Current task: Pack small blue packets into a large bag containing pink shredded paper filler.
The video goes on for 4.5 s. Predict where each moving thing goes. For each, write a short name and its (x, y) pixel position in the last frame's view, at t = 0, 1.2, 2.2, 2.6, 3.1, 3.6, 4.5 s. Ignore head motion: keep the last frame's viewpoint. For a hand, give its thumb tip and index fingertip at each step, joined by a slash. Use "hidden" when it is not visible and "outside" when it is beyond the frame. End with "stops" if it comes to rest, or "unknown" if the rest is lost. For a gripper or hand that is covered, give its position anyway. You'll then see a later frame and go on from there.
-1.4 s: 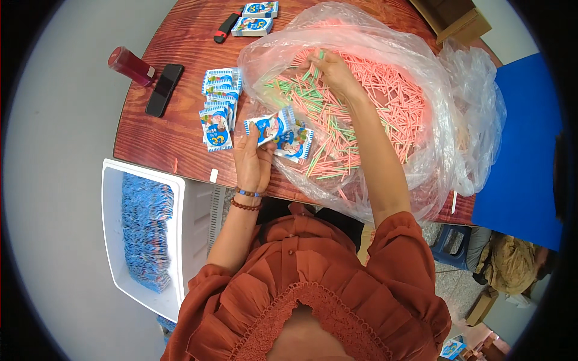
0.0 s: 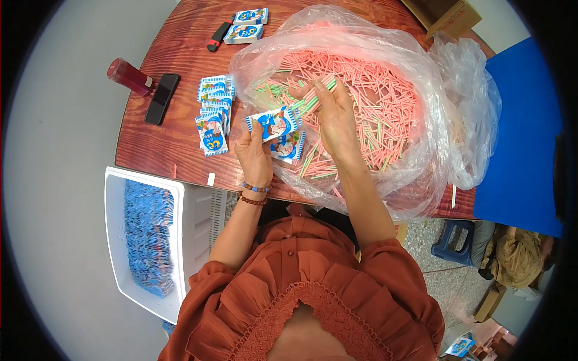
blue and white candy packet: (274, 123) (275, 121) (249, 115) (253, 109) (249, 113) (219, 140) (213, 140)
blue and white candy packet: (286, 146) (286, 146) (286, 146) (286, 146) (286, 146) (286, 146) (276, 135)
bunch of pink and green candy sticks: (315, 97) (309, 113) (264, 97) hidden hidden hidden hidden
left hand: (254, 123)/(266, 122) (260, 123)/(269, 117) (242, 119)/(253, 109) (241, 118)/(249, 106) (243, 121)/(247, 105) (211, 138)/(209, 133) (272, 133)/(259, 118)
right hand: (317, 84)/(310, 84) (309, 109)/(303, 100) (264, 108)/(268, 82) (276, 97)/(272, 80) (258, 113)/(256, 105) (229, 131)/(231, 132) (292, 134)/(298, 127)

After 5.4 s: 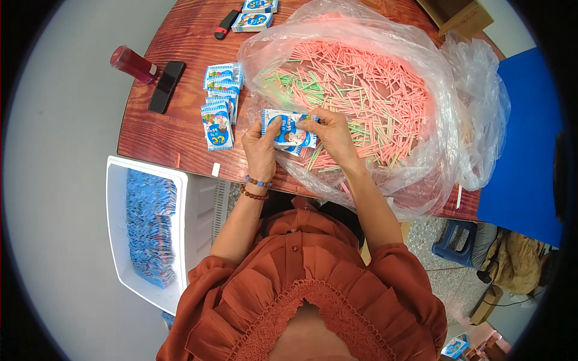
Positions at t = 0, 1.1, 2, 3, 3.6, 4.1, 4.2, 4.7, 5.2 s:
blue and white candy packet: (289, 128) (291, 125) (279, 127) (273, 125) (285, 115) (286, 117) (286, 117) (286, 117) (275, 109)
bunch of pink and green candy sticks: hidden hidden hidden (319, 75) (348, 81) (335, 95) (330, 98) (310, 104) hidden
left hand: (277, 120)/(279, 115) (267, 117)/(279, 122) (254, 123)/(267, 126) (258, 120)/(270, 122) (265, 110)/(278, 113) (270, 110)/(284, 113) (270, 110)/(285, 112) (273, 109)/(287, 106) (260, 109)/(276, 98)
right hand: (300, 125)/(297, 119) (303, 142)/(306, 129) (311, 94)/(311, 83) (318, 81)/(320, 80) (343, 76)/(336, 75) (325, 95)/(317, 90) (319, 98)/(311, 92) (323, 91)/(305, 85) (334, 86)/(324, 80)

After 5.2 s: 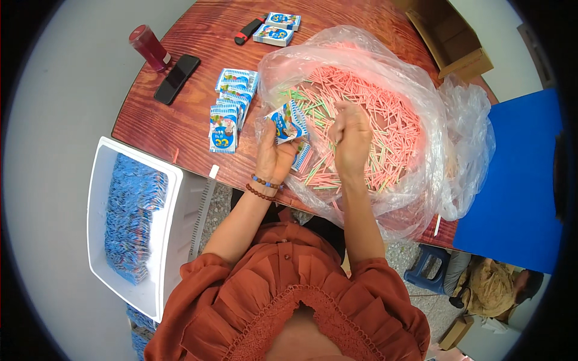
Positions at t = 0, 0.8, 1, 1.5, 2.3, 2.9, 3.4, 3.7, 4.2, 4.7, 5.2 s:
blue and white candy packet: (286, 123) (221, 136) (220, 137) stops
blue and white candy packet: (301, 156) (301, 156) (301, 156) (289, 145) (291, 141) (290, 141) (297, 140) (298, 141) (285, 138) stops
left hand: (269, 120)/(285, 112) (226, 140)/(203, 129) (230, 141)/(207, 128) (280, 146)/(265, 130) (281, 137)/(279, 131) (270, 131)/(273, 129) (270, 128)/(280, 133) (271, 131)/(284, 137) (262, 134)/(273, 139) (267, 134)/(276, 139) (270, 134)/(278, 138)
right hand: (345, 111)/(337, 104) (233, 125)/(239, 121) (280, 116)/(284, 113) (299, 147)/(308, 140) (298, 139)/(295, 136) (295, 141)/(291, 139) (302, 154)/(300, 139) (305, 155)/(297, 146) (326, 103)/(337, 93) (329, 104)/(333, 101) (330, 97)/(333, 96)

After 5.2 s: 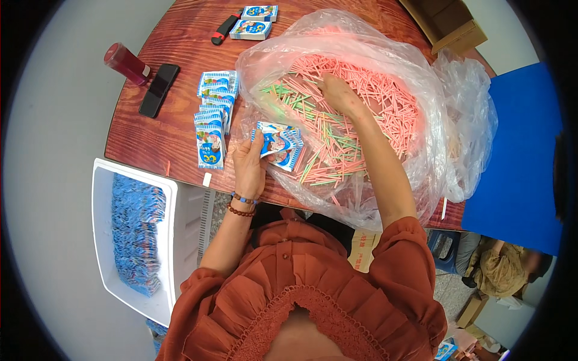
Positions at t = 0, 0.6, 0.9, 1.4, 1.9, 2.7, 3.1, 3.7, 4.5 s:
blue and white candy packet: (272, 139) (270, 139) (270, 140) (267, 139) (270, 140) (275, 140) (280, 136) (289, 128) (285, 133)
bunch of mostly pink candy sticks: hidden hidden hidden hidden (311, 98) (327, 88) (344, 88) (358, 115) (333, 118)
left hand: (258, 134)/(267, 137) (255, 134)/(264, 137) (253, 135)/(263, 138) (254, 135)/(263, 136) (256, 135)/(264, 137) (263, 133)/(275, 136) (265, 129)/(278, 135) (273, 123)/(286, 129) (277, 123)/(291, 127)
right hand: (319, 86)/(322, 85) (299, 95)/(302, 85) (304, 91)/(308, 88) (318, 101)/(329, 89) (315, 105)/(322, 99) (324, 88)/(318, 88) (339, 83)/(331, 80) (351, 111)/(343, 108) (326, 118)/(315, 107)

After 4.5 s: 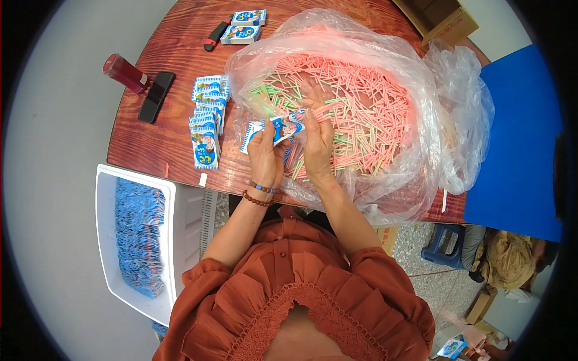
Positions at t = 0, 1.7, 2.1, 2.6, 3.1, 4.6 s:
blue and white candy packet: (275, 131) (217, 159) (208, 163) (206, 154) stops
blue and white candy packet: (275, 151) (275, 151) (275, 151) (261, 144) (265, 143) (273, 135)
left hand: (267, 121)/(281, 125) (214, 161)/(214, 152) (208, 167)/(198, 158) (206, 159)/(190, 152) (258, 139)/(245, 123) (261, 130)/(266, 130)
right hand: (311, 113)/(300, 103) (223, 148)/(221, 148) (209, 153)/(209, 148) (277, 143)/(283, 132) (282, 133)/(282, 129) (284, 130)/(282, 135)

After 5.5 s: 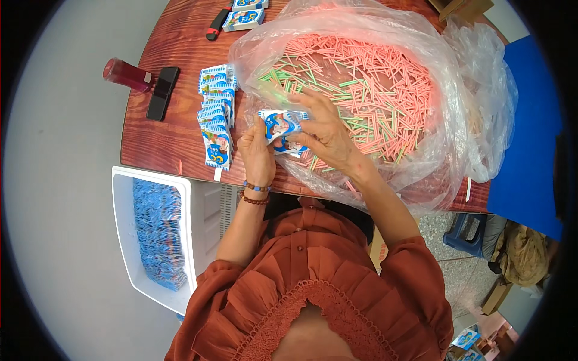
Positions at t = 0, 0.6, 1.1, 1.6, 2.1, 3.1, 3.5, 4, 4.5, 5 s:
blue and white candy packet: (282, 124) (261, 122) (255, 124) (257, 124) (276, 118) (273, 123) (262, 119) (232, 125) (190, 155) (197, 163)
bunch of mostly green candy sticks: hidden hidden (284, 64) (310, 55) (350, 74) (312, 98) hidden hidden hidden hidden
left hand: (255, 118)/(275, 123) (248, 125)/(265, 128) (251, 121)/(267, 127) (252, 121)/(269, 125) (262, 111)/(280, 117) (268, 113)/(286, 108) (266, 108)/(283, 98) (253, 102)/(264, 88) (244, 124)/(242, 112) (238, 158)/(208, 150)
right hand: (300, 136)/(296, 121) (263, 76)/(263, 70) (285, 67)/(279, 60) (299, 47)/(295, 52) (350, 63)/(345, 63) (324, 93)/(307, 78) (313, 89)/(297, 63) (325, 81)/(311, 74) (271, 103)/(270, 105) (260, 124)/(257, 119)

